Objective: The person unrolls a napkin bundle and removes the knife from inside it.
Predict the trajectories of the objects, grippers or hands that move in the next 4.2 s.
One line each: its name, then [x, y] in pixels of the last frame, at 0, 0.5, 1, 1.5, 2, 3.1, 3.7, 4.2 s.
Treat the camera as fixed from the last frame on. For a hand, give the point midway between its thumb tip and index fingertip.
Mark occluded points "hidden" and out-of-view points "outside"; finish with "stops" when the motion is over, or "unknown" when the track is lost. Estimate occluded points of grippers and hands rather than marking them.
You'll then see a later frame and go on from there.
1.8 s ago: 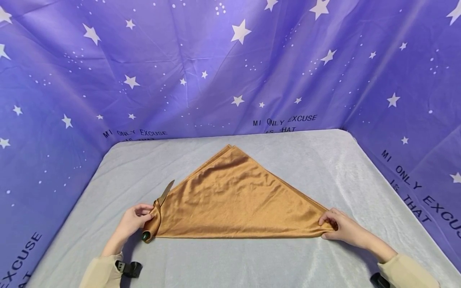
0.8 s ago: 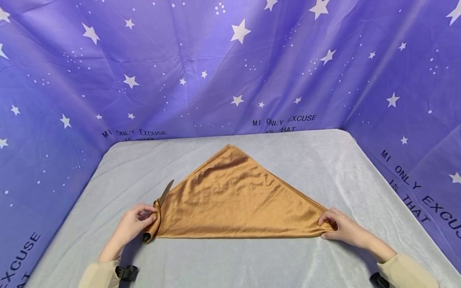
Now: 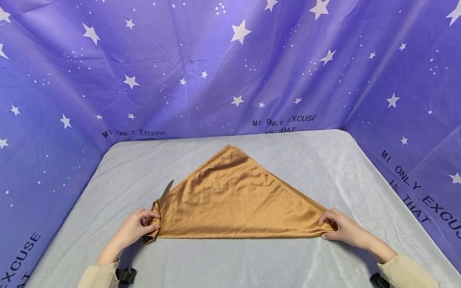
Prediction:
gold knife with dark green handle: [163, 198] [163, 197] [160, 198] [153, 201] [150, 203] [149, 204] [149, 205] [147, 207]
left hand: [161, 224] [161, 223] [156, 220] [146, 217] [140, 219] [140, 226] [144, 233] [141, 231]

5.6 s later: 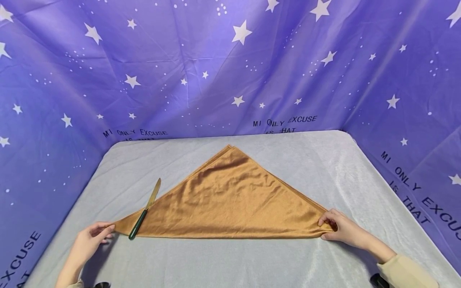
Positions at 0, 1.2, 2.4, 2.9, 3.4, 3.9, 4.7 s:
gold knife with dark green handle: [147, 208] [147, 208] [147, 207] [147, 207] [147, 207] [147, 207] [152, 183]
left hand: [115, 229] [105, 219] [140, 218] [142, 222] [143, 222] [142, 221] [150, 194]

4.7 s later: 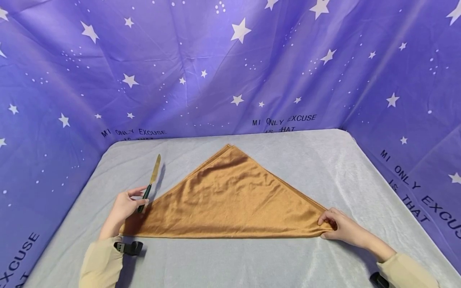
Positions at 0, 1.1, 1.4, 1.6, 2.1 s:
gold knife with dark green handle: [151, 183] [171, 163] [174, 163] [174, 163] hidden
left hand: [149, 195] [171, 172] stops

